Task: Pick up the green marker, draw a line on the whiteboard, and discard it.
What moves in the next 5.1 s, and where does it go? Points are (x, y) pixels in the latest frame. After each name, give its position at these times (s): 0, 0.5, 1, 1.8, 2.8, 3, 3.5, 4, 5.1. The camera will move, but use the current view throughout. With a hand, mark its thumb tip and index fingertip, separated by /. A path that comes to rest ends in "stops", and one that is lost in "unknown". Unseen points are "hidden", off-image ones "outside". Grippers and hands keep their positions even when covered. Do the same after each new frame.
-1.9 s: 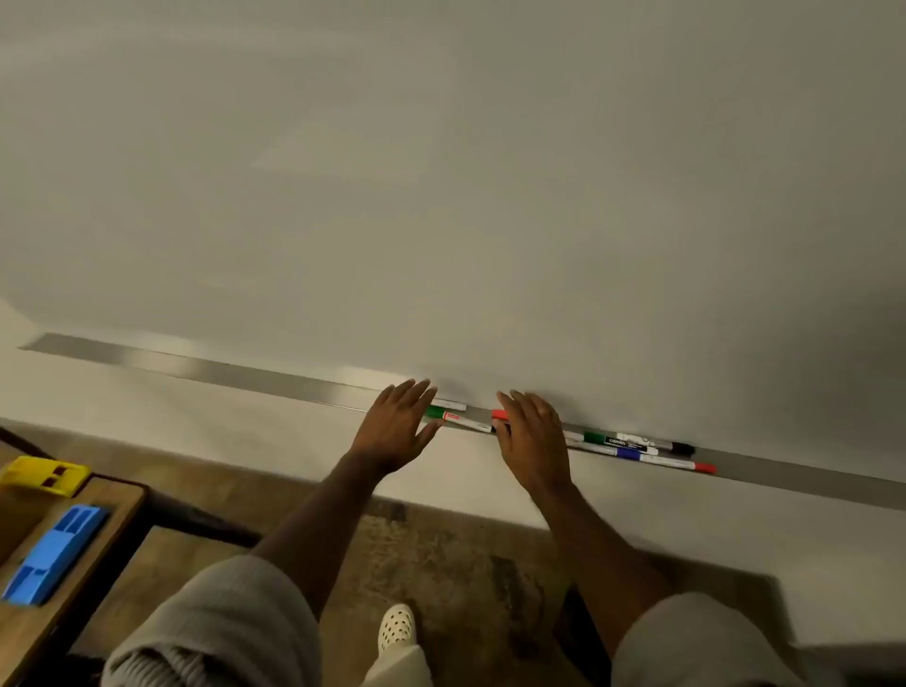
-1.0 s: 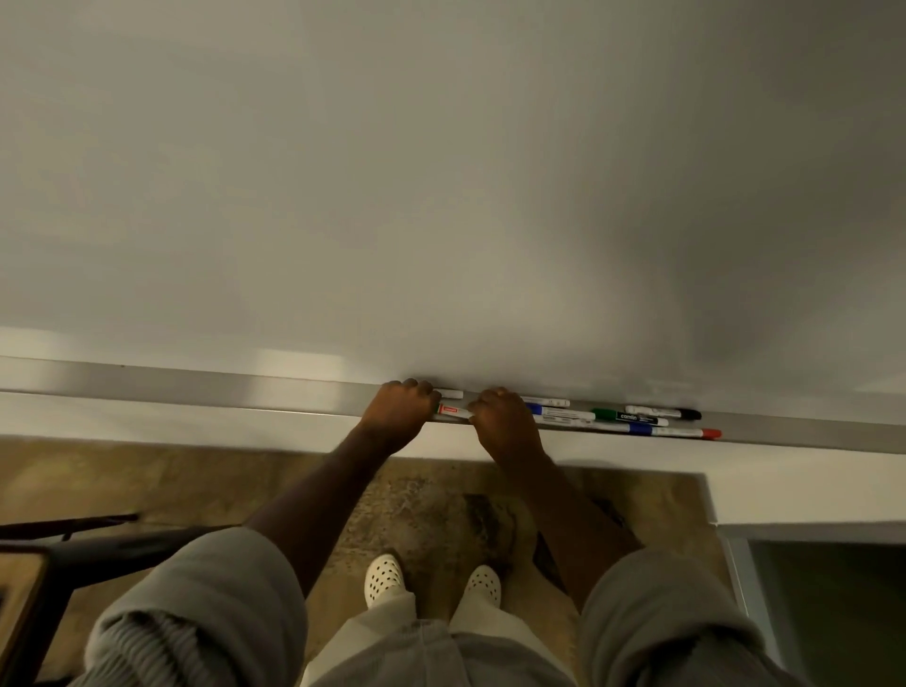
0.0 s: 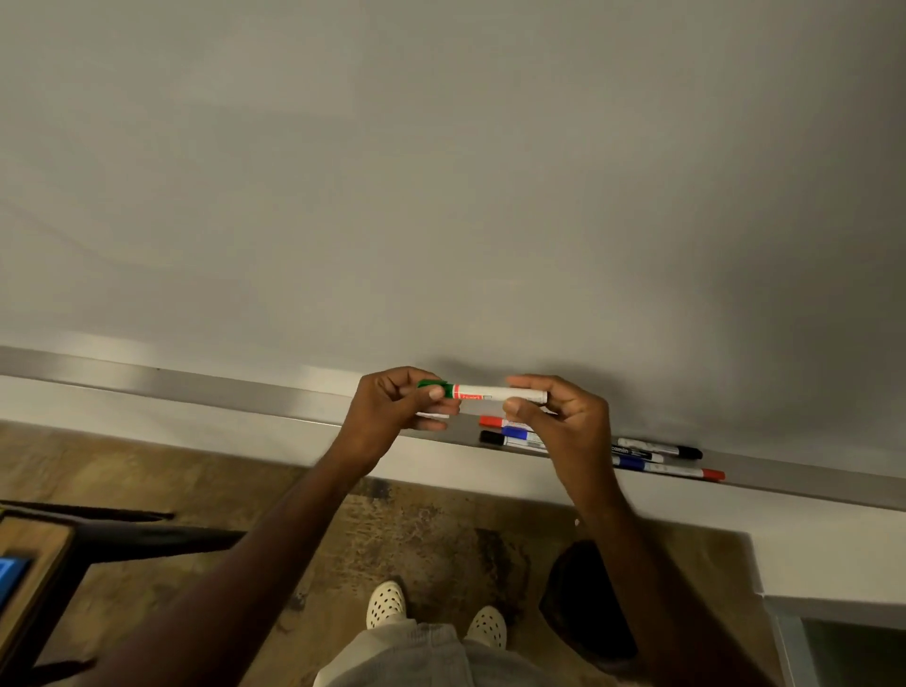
green marker with white barrel: (484, 392) (508, 397) (495, 355) (662, 305) hidden hidden hidden hidden hidden
green marker cap: (436, 388) (456, 390) (433, 350) (362, 296) hidden hidden hidden hidden hidden
left hand: (436, 391)/(447, 388) (454, 384)/(467, 379) (436, 353)/(451, 335) (384, 290)/(397, 296) unknown
right hand: (512, 403)/(513, 380) (545, 407)/(539, 390) (527, 363)/(517, 343) (692, 312)/(677, 291) unknown

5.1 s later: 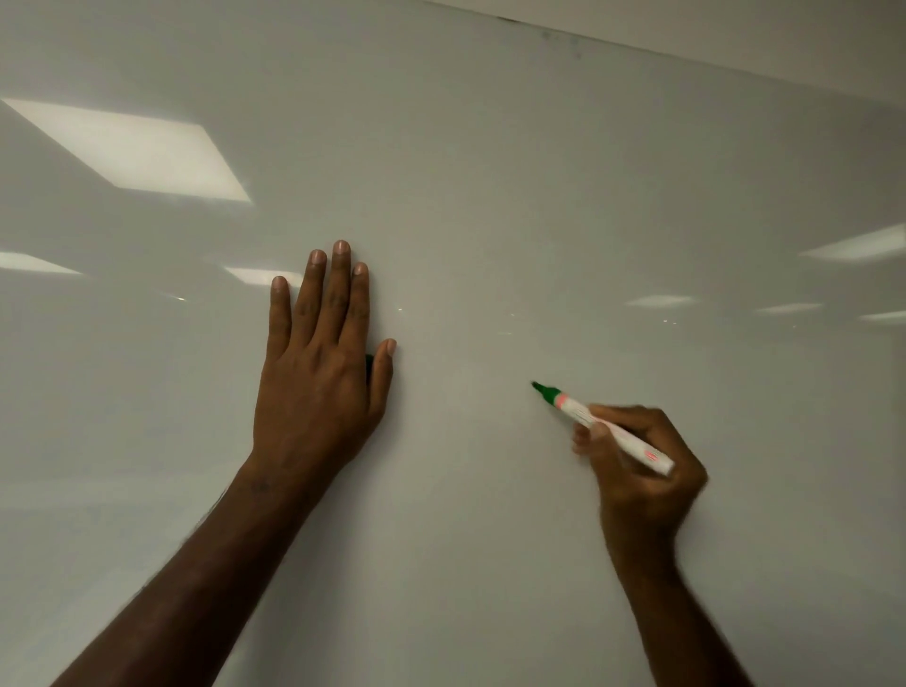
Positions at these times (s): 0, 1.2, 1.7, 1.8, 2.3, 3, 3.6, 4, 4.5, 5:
green marker with white barrel: (603, 428) (666, 506) (643, 613) (615, 672) outside outside outside outside outside outside
green marker cap: (369, 367) (367, 367) (294, 601) outside outside outside outside outside outside outside
left hand: (381, 335)/(350, 263) (383, 339)/(356, 267) (281, 538)/(318, 600) (303, 646)/outside outside outside outside outside outside outside
right hand: (590, 419)/(590, 419) (642, 492)/(649, 483) (622, 582)/(619, 571) (613, 646)/(597, 623) outside outside outside outside outside outside

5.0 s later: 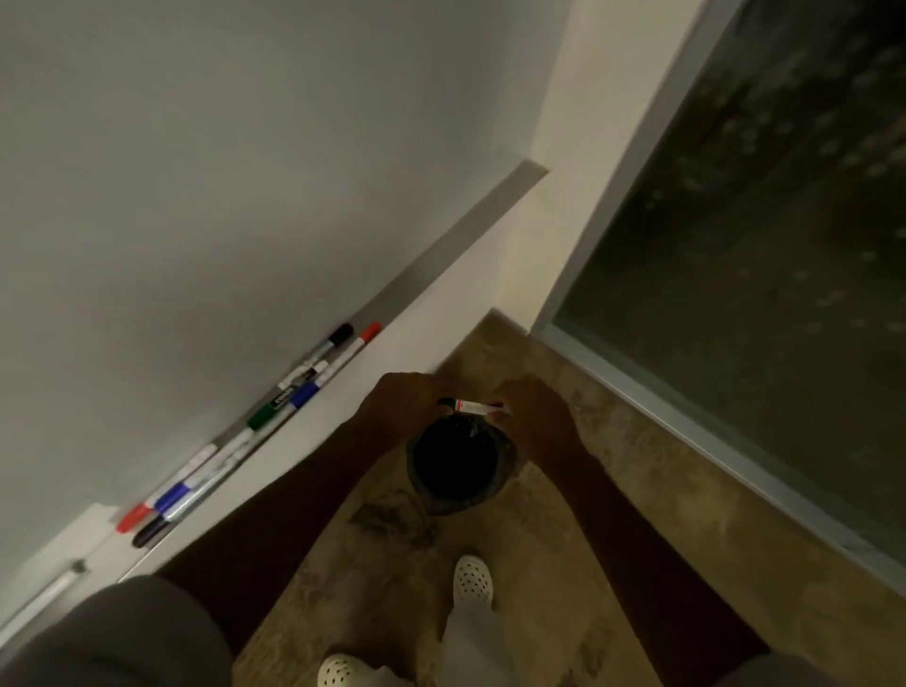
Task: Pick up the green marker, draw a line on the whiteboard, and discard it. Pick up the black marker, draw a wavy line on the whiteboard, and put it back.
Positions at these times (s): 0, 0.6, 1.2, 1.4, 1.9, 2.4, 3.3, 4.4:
green marker with white barrel: (473, 407) (455, 453) (457, 459) (458, 459) (460, 456) (460, 456) hidden hidden
green marker cap: (447, 402) (445, 453) hidden hidden hidden hidden hidden hidden
left hand: (456, 401)/(449, 398) (444, 450)/(443, 445) (450, 461)/(446, 444) (456, 449)/(445, 425) (443, 426)/(436, 400) (434, 413)/(421, 384) (265, 514)/(226, 469) (125, 544)/(112, 529)
right hand: (490, 408)/(487, 401) (470, 467)/(469, 459) (465, 460)/(468, 448) (460, 448)/(475, 423) (461, 425)/(486, 395) (453, 407)/(480, 372) (254, 459)/(265, 386) (218, 487)/(201, 467)

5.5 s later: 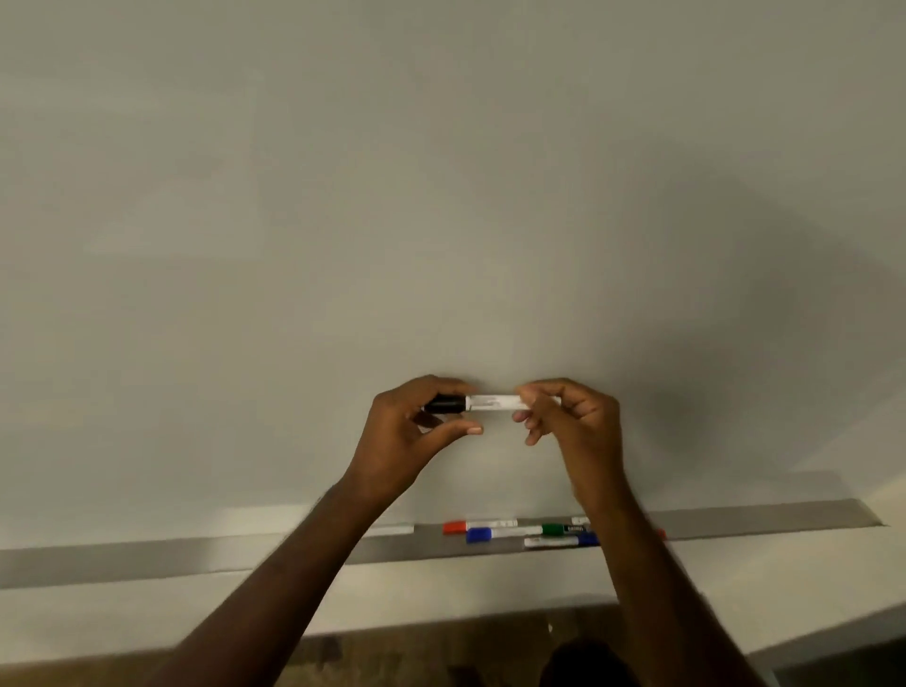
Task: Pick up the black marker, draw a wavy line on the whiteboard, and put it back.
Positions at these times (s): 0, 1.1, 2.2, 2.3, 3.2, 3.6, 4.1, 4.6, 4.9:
black marker with white barrel: (493, 404) (546, 238) (597, 191) (589, 201) (783, 138) outside outside outside outside
black marker cap: (446, 405) (477, 230) (517, 182) (513, 190) (405, 35) outside outside outside outside
left hand: (479, 425)/(473, 391) (491, 217)/(504, 202) (518, 158)/(545, 154) (515, 164)/(540, 161) (397, 8)/outside outside outside outside outside
right hand: (528, 393)/(519, 392) (603, 222)/(575, 209) (691, 166)/(665, 134) (680, 177)/(656, 146) (863, 118)/(866, 71) outside unknown

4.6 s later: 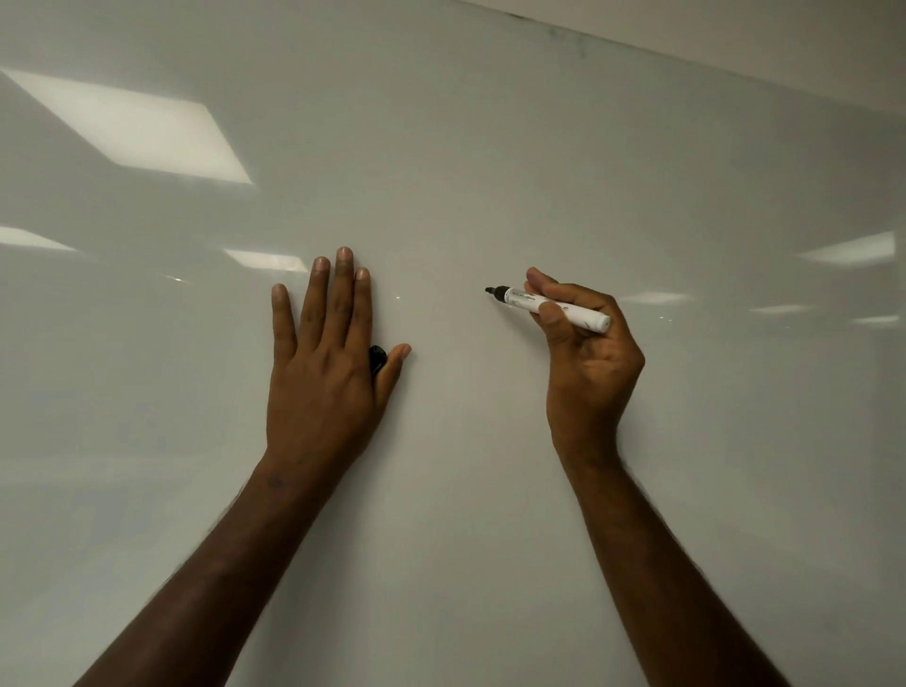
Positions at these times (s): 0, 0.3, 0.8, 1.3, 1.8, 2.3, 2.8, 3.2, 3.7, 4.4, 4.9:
black marker with white barrel: (549, 307) (552, 318) (570, 551) (617, 354) (611, 342) (663, 575) (571, 310) (595, 472) (649, 587) outside outside
black marker cap: (377, 360) (374, 360) (377, 371) (375, 373) (377, 371) (377, 374) (375, 375) (376, 375) (349, 396) outside outside
left hand: (400, 339)/(353, 267) (401, 340)/(356, 270) (400, 351)/(370, 280) (400, 351)/(370, 281) (400, 352)/(370, 280) (401, 352)/(371, 280) (399, 353)/(371, 281) (401, 355)/(382, 288) (396, 369)/(349, 388) (347, 664)/(384, 666) (347, 670)/(388, 673)
right hand: (545, 309)/(544, 297) (552, 319)/(555, 303) (570, 560)/(562, 531) (607, 362)/(614, 341) (606, 347)/(610, 330) (659, 586)/(659, 555) (576, 313)/(576, 294) (603, 476)/(599, 457) (665, 590)/(650, 565) (574, 686)/(560, 664) outside

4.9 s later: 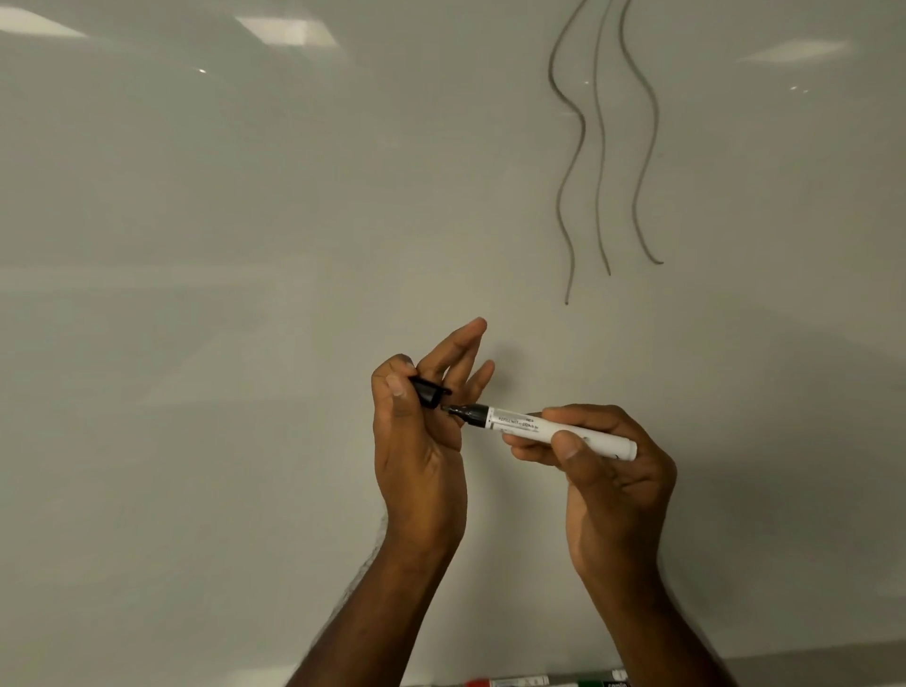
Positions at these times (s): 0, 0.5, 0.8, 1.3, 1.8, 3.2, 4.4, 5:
black marker with white barrel: (545, 431) (518, 432) (514, 418) (525, 425) (444, 516) outside outside outside
black marker cap: (428, 392) (444, 396) (454, 390) (462, 396) (385, 505) outside hidden outside
left hand: (398, 370)/(435, 375) (412, 368)/(445, 369) (422, 355)/(450, 359) (430, 368)/(461, 367) (398, 519)/(393, 495) outside outside outside
right hand: (573, 420)/(558, 402) (525, 433)/(521, 410) (525, 430)/(531, 404) (536, 430)/(530, 416) (471, 523)/(458, 501) outside outside outside

